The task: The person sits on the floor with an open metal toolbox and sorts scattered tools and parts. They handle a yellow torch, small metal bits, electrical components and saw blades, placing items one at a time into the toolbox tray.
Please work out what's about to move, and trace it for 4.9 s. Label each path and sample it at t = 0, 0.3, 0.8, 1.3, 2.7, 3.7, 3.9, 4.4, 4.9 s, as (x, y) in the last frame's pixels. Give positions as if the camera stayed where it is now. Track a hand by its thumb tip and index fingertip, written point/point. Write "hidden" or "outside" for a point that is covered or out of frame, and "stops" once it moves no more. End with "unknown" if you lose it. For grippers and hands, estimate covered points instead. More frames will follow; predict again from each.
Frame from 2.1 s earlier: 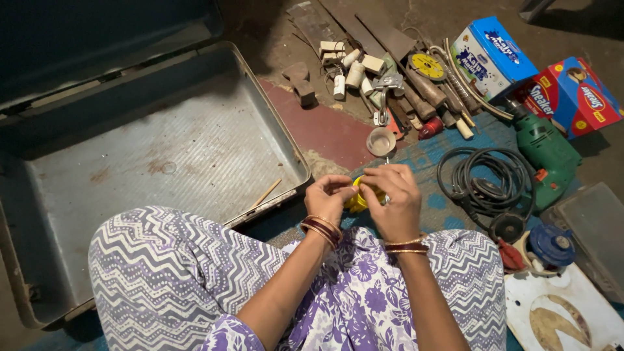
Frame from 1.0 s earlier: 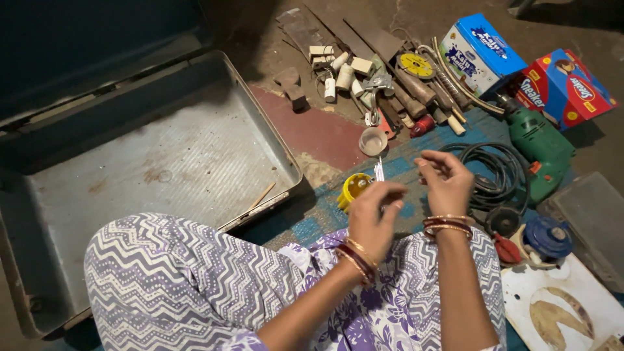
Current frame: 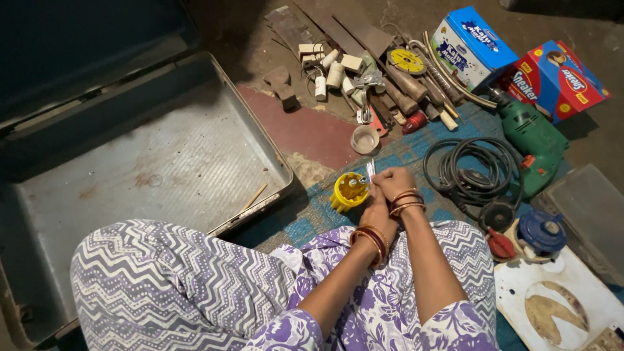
metal screwdriver bit: (373, 174) (377, 173) (393, 176) (422, 159) (361, 180) (349, 182) (345, 186) stops
left hand: (392, 216)/(372, 183) (389, 219)/(376, 183) (397, 203)/(392, 187) (410, 191)/(409, 182) (329, 189)/(325, 179) (336, 192)/(330, 183) stops
right hand: (375, 177)/(379, 179) (375, 178)/(381, 185) (393, 171)/(394, 176) (432, 156)/(427, 157) (383, 169)/(386, 155) (355, 182)/(356, 169) (349, 184)/(348, 171) (349, 191)/(345, 175) (350, 193)/(348, 180)

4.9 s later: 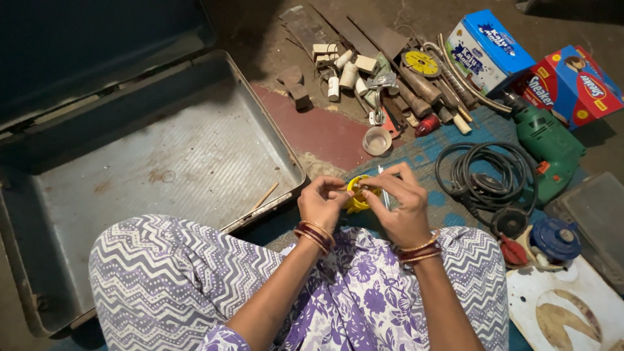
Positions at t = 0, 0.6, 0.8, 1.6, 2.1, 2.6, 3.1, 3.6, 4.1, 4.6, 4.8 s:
metal screwdriver bit: (357, 188) (359, 188) (358, 189) (372, 183) (364, 188) (351, 194) hidden hidden hidden hidden hidden
metal screwdriver bit: hidden hidden hidden hidden hidden hidden hidden hidden (387, 189) (391, 202) (408, 194)
left hand: (349, 193)/(343, 185) (351, 193)/(345, 185) (352, 193)/(345, 185) (350, 194)/(343, 186) (349, 192)/(344, 186) (351, 192)/(346, 185) (348, 190)/(342, 182) (404, 210)/(407, 198) (393, 215)/(393, 193) (399, 219)/(398, 190) (410, 212)/(409, 185)
right hand: (366, 193)/(364, 180) (368, 193)/(366, 179) (369, 195)/(366, 181) (394, 176)/(394, 168) (379, 186)/(378, 175) (363, 197)/(357, 184) (389, 185)/(379, 171) (413, 175)/(414, 163) (394, 186)/(392, 182) (395, 191)/(393, 194) (410, 185)/(409, 187)

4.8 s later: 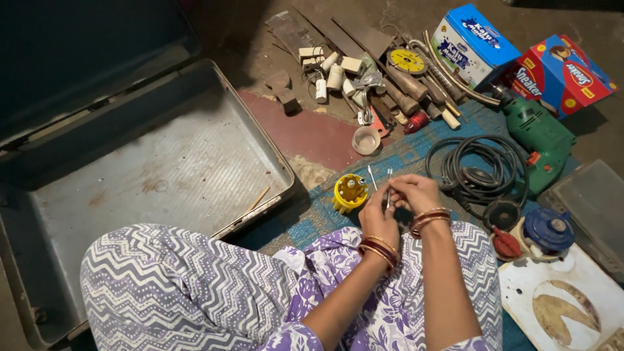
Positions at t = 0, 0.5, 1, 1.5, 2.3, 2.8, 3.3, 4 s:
metal screwdriver bit: (389, 189) (402, 175) (382, 177) (366, 180) (339, 193) (340, 194) hidden hidden
left hand: (391, 207)/(388, 180) (388, 199)/(388, 186) (350, 200)/(353, 191) (335, 199)/(334, 191) (335, 204)/(333, 193) (334, 203)/(332, 194) (377, 214)/(381, 205) (379, 195)/(379, 195)
right hand: (392, 181)/(392, 182) (416, 163)/(417, 149) (408, 162)/(410, 150) (394, 163)/(400, 152) (346, 195)/(343, 188) (349, 195)/(346, 188) (393, 177)/(390, 172) (381, 192)/(381, 187)

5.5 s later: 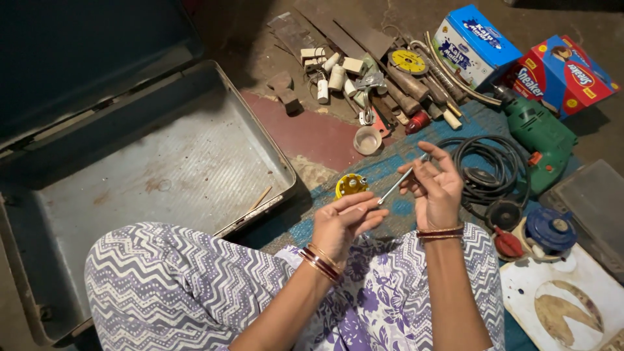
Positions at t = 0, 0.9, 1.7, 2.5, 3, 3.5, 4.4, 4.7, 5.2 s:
clear plastic cap: (367, 140) (367, 140) (367, 140) (367, 140) (367, 140) (367, 141) (374, 129) (384, 143) (380, 170)
metal screwdriver bit: (402, 179) (361, 178) (323, 187) (327, 192) hidden hidden hidden hidden hidden
left hand: (362, 206)/(371, 195) (343, 200)/(341, 190) (339, 207)/(341, 196) (337, 205)/(337, 194) (334, 148)/(334, 140) (350, 132)/(355, 130) (347, 140)/(358, 126) (333, 173)/(341, 149) (347, 225)/(334, 184)
right hand: (417, 162)/(420, 145) (401, 162)/(412, 153) (358, 187)/(358, 181) (365, 190)/(365, 187) (395, 153)/(398, 145) (370, 160)/(381, 137) (369, 143)/(387, 111) (404, 148)/(395, 126) (387, 169)/(385, 146)

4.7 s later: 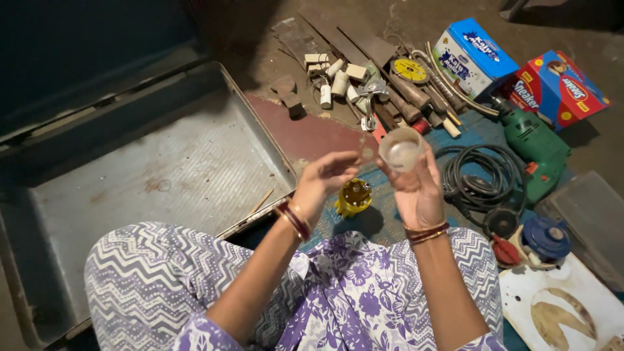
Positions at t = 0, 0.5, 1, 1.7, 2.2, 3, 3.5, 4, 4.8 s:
yellow torch-shaped bit holder: (353, 197) (355, 201) (346, 203) (345, 203) (371, 205) (403, 218) (408, 211) (417, 224) (421, 266)
clear plastic cap: (401, 151) (397, 182) (361, 206) (352, 205) (378, 197) (393, 247) (409, 236) (419, 261) (431, 316)
left hand: (348, 179)/(355, 155) (358, 231)/(345, 189) (360, 218)/(352, 193) (364, 219)/(358, 192) (386, 227)/(376, 202) (420, 253)/(409, 226) (411, 231)/(395, 206) (419, 261)/(411, 233) (430, 307)/(448, 286)
right hand: (423, 156)/(412, 134) (404, 176)/(401, 153) (354, 215)/(352, 179) (350, 221)/(346, 184) (379, 208)/(380, 170) (401, 216)/(400, 195) (408, 187)/(409, 184) (432, 214)/(418, 194) (454, 263)/(435, 219)

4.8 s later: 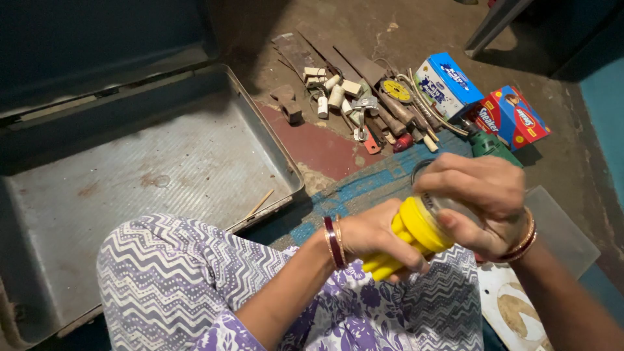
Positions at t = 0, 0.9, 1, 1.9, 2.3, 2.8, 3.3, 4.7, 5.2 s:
yellow torch-shaped bit holder: (408, 236) (410, 218) (406, 212) (395, 202) (402, 212) (397, 200) (383, 194) (430, 182) (475, 152)
clear plastic cap: (447, 210) (428, 200) (422, 197) (417, 190) (427, 200) (420, 188) (402, 180) (456, 164) (492, 139)
left hand: (417, 265)/(429, 251) (424, 248)/(413, 228) (414, 240)/(405, 218) (399, 235)/(392, 218) (406, 246)/(401, 225) (394, 217)/(387, 193) (386, 212)/(378, 190) (425, 194)/(422, 169) (458, 158)/(462, 146)
right hand: (442, 213)/(425, 188) (428, 188)/(411, 184) (422, 182)/(409, 181) (406, 187)/(399, 167) (415, 204)/(407, 177) (404, 178)/(407, 171) (394, 179)/(397, 165) (440, 179)/(441, 168) (472, 152)/(485, 143)

